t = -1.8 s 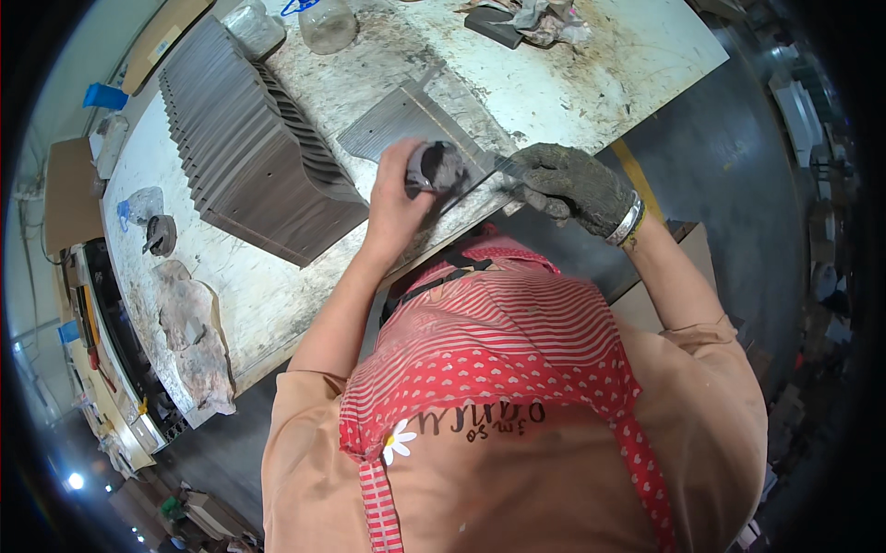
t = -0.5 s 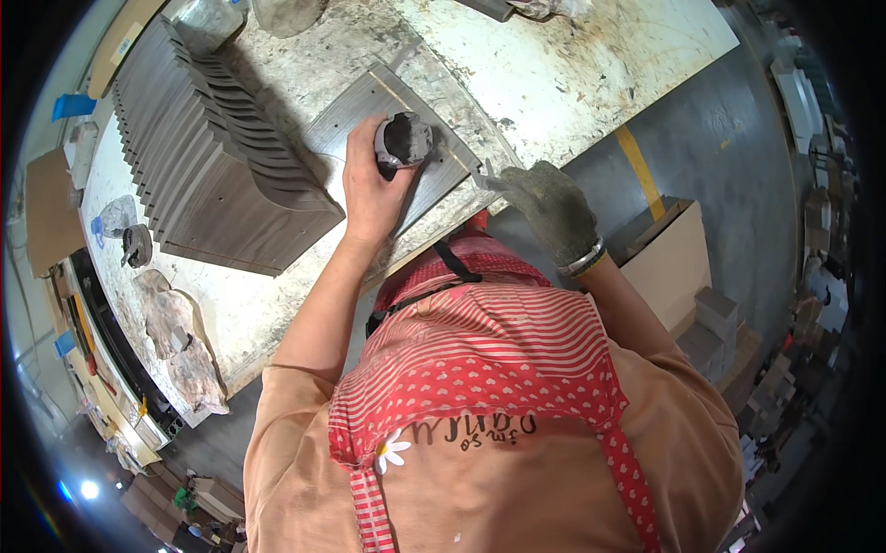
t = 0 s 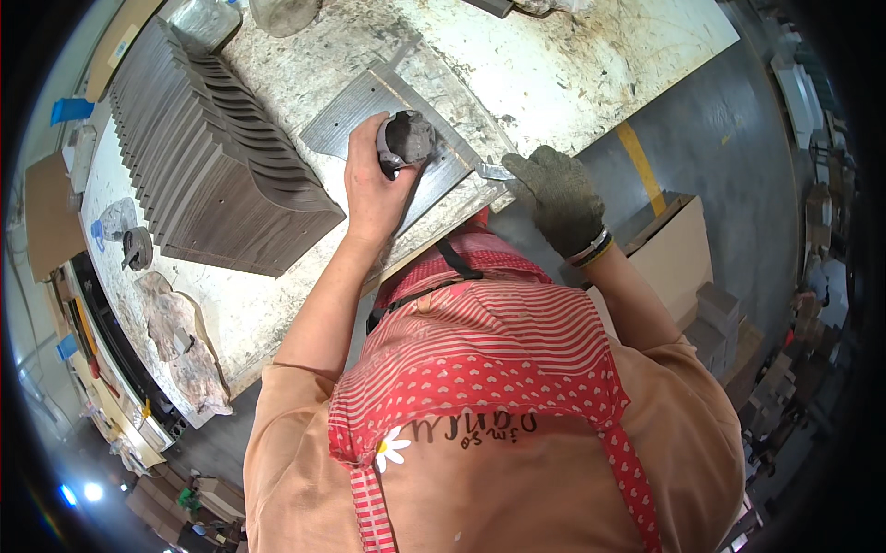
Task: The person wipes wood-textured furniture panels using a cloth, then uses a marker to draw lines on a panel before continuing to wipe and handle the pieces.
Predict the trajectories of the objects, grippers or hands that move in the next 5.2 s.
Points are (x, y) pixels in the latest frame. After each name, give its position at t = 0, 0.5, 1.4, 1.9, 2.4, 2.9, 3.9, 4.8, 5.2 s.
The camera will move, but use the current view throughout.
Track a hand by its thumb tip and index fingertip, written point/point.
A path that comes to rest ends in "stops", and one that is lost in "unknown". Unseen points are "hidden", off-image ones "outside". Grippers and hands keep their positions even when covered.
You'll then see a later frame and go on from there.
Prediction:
right hand: (513, 180)/(509, 158) (523, 174)/(520, 179) (523, 180)/(504, 164) (523, 183)/(495, 161) (515, 169)/(508, 157) (526, 180)/(521, 171) (526, 182)/(520, 169) (523, 176)/(517, 160) (533, 178)/(524, 160)

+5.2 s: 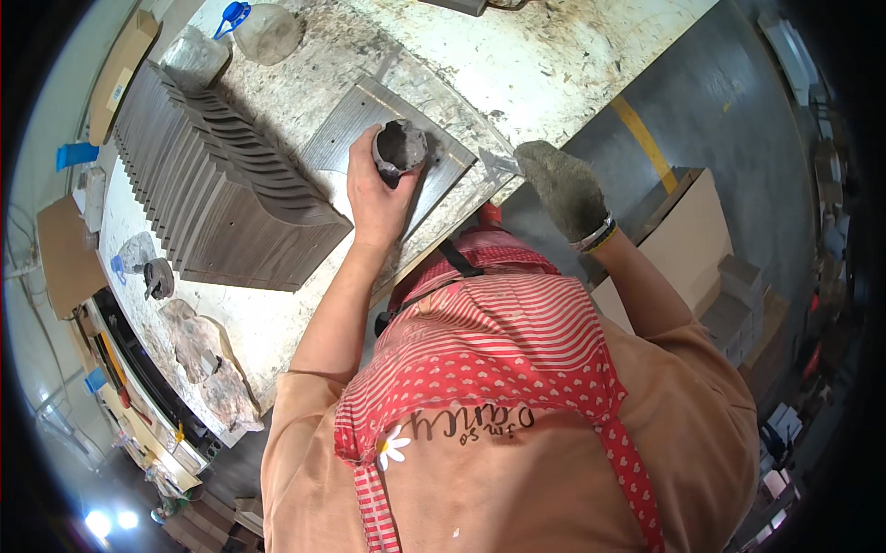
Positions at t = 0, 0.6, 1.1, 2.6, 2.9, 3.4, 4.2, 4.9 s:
right hand: (530, 168)/(518, 151) (519, 170)/(508, 157) (508, 181)/(501, 176) (530, 162)/(517, 144) (513, 176)/(509, 168) stops

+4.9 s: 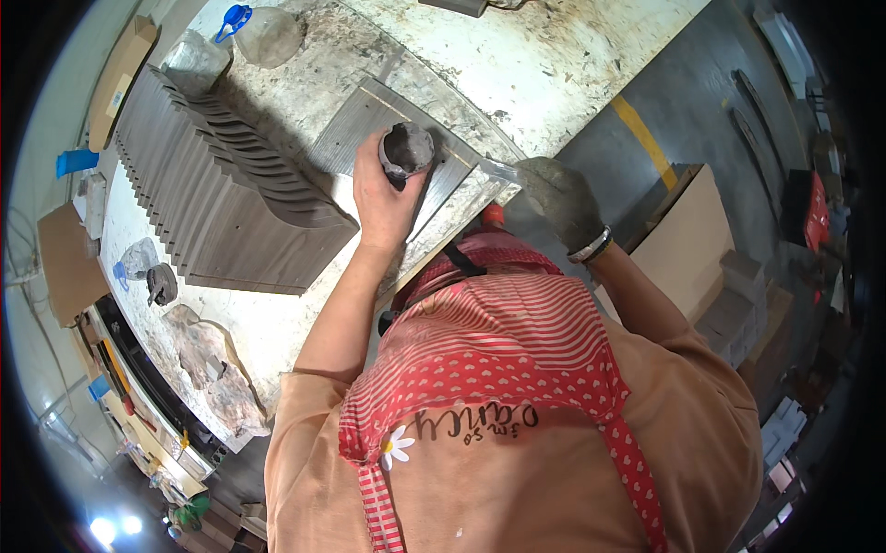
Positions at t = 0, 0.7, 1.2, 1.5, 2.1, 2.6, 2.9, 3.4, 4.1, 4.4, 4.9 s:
small cup of gray putty: (406, 151) (408, 151) (409, 150) (410, 150) (435, 172) (388, 183) (356, 154) (336, 65) (321, 43) stops
metal scraper blade: (498, 170) (495, 172) (497, 162) (504, 164) (475, 186) (484, 125) (468, 32) (488, 29) outside outside outside
cut plastic bottle top with blue cap: (266, 36) (266, 36) (266, 36) (266, 36) (266, 36) (266, 36) (266, 36) (266, 36) (266, 36) (268, 36) (265, 7)
left hand: (421, 163)/(383, 127) (420, 163)/(384, 127) (422, 163)/(386, 127) (423, 162)/(385, 126) (434, 191)/(418, 142) (409, 205)/(381, 162) (381, 161)/(355, 146) (366, 59)/(334, 59) (337, 52)/(289, 54) (244, 13)/(204, 18) outside
right hand: (520, 180)/(516, 171) (525, 179)/(509, 162) (526, 169)/(511, 152) (527, 161)/(521, 158) (523, 171)/(499, 150) (516, 105)/(505, 97) (503, 51)/(473, 28) (506, 52)/(482, 42) outside outside outside

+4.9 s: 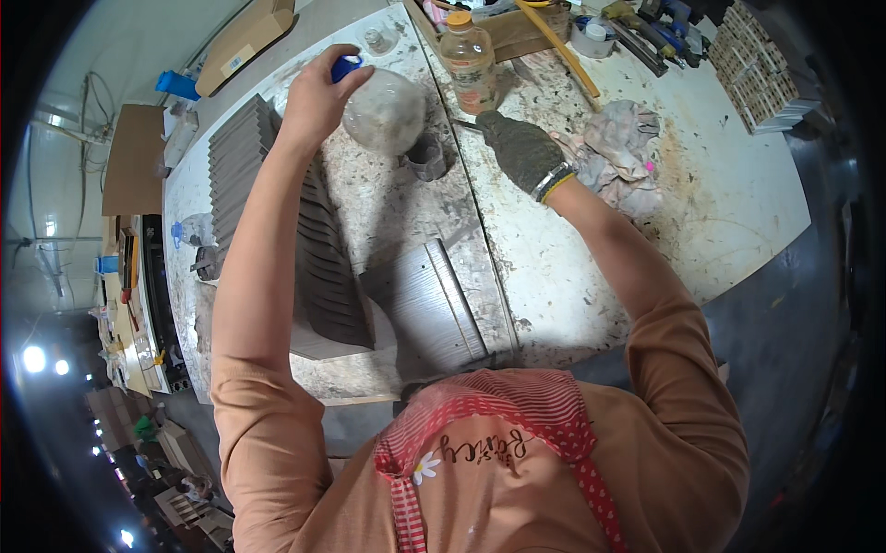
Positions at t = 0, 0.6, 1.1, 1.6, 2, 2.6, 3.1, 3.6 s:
gray wood-grain panel: (426, 310) (426, 310) (426, 310) (426, 310) (428, 316) (445, 311) stops
cut plastic bottle top with blue cap: (379, 106) (420, 142) (381, 83) hidden hidden hidden hidden hidden
stained white cloth: (619, 155) (619, 155) (619, 155) (600, 157) (646, 134) (632, 275) (522, 322) (562, 326)
left hand: (376, 69)/(357, 50) (415, 148)/(412, 102) (384, 74)/(374, 39) (395, 137)/(375, 92) (439, 286)/(433, 254) (467, 277)/(467, 249) (467, 272)/(464, 243) (465, 273)/(463, 242)
right hand: (494, 133)/(487, 120) (485, 131)/(471, 111) (471, 162)/(466, 124) (607, 163)/(621, 130) (682, 146)/(675, 113) (574, 310)/(596, 281) (468, 367)/(463, 344) (540, 340)/(543, 319)

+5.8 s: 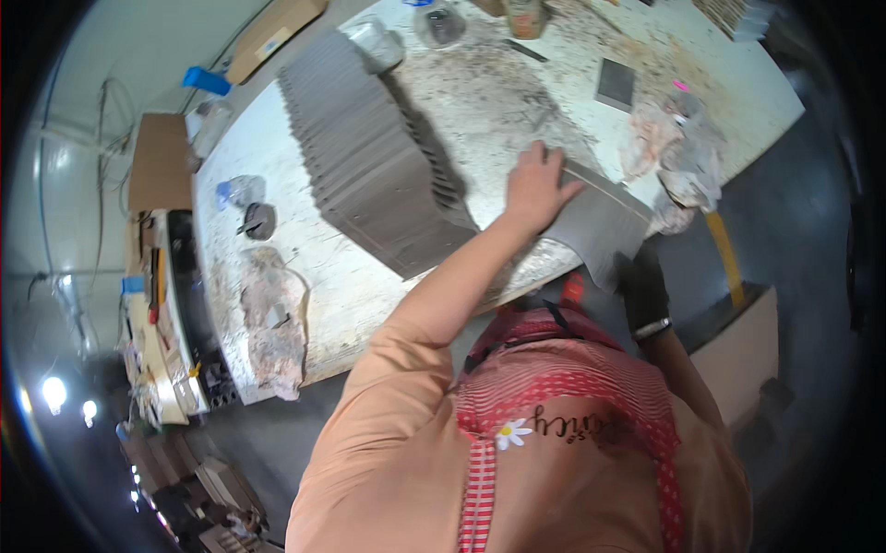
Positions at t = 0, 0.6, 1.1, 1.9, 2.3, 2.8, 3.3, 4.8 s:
gray wood-grain panel: (592, 221) (520, 245) (463, 274) (421, 224) (419, 226) (421, 229) (441, 226) (445, 255)
left hand: (579, 182)/(560, 153) (489, 223)/(485, 208) (428, 260)/(425, 251) (390, 232)/(346, 226) (391, 230)/(361, 220) (390, 238)/(360, 224) (250, 139)/(266, 125) (292, 109)/(320, 94)
right hand: (607, 264)/(612, 255) (554, 209)/(536, 129) (445, 197)/(434, 154) (444, 219)/(445, 165) (428, 213)/(445, 187) (432, 224)/(433, 179) (444, 230)/(468, 186) (450, 271)/(440, 227)

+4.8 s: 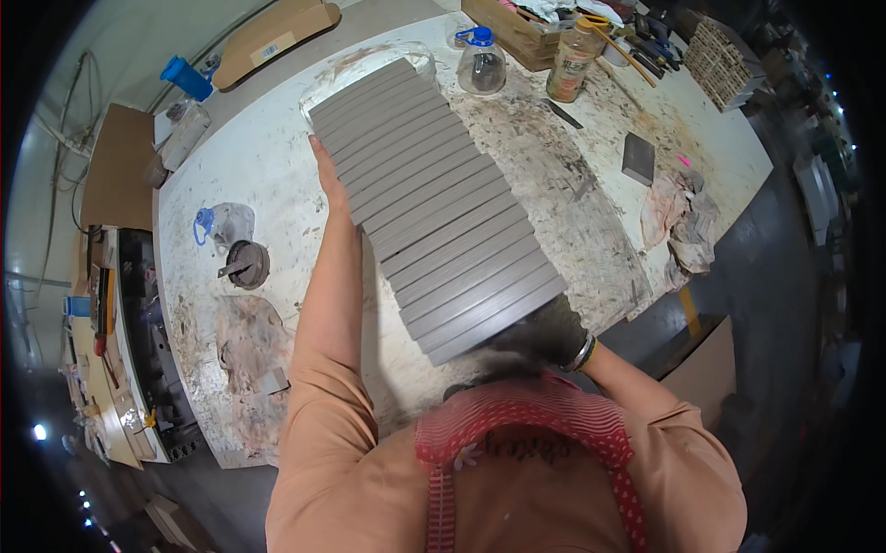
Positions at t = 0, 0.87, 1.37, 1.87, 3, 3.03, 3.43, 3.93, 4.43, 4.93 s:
gray wood-grain panel: (498, 324) hidden hidden hidden (543, 359) (544, 357) (538, 347) (550, 345) hidden hidden
stack of gray wood-grain panels: (432, 207) (410, 249) (327, 343) (387, 307) (441, 290) (441, 290) (448, 272) (447, 271) (446, 261) (377, 318)
left hand: (315, 134)/(344, 121) (313, 187)/(342, 176) (224, 308)/(248, 290) (259, 190)/(283, 186) (380, 163)/(355, 150) (375, 165)/(351, 153) (359, 146)/(354, 151) (316, 164)/(336, 146) (309, 202)/(328, 179) (271, 284)/(253, 269)
right hand: (498, 339)/(491, 294) (411, 105)/(394, 108) (292, 201)/(288, 174) (399, 169)/(379, 146) (597, 338)/(580, 303) (595, 340)/(579, 303) (570, 345)/(574, 298) (588, 336)/(580, 302) (456, 102)/(445, 94) (363, 163)/(356, 147)

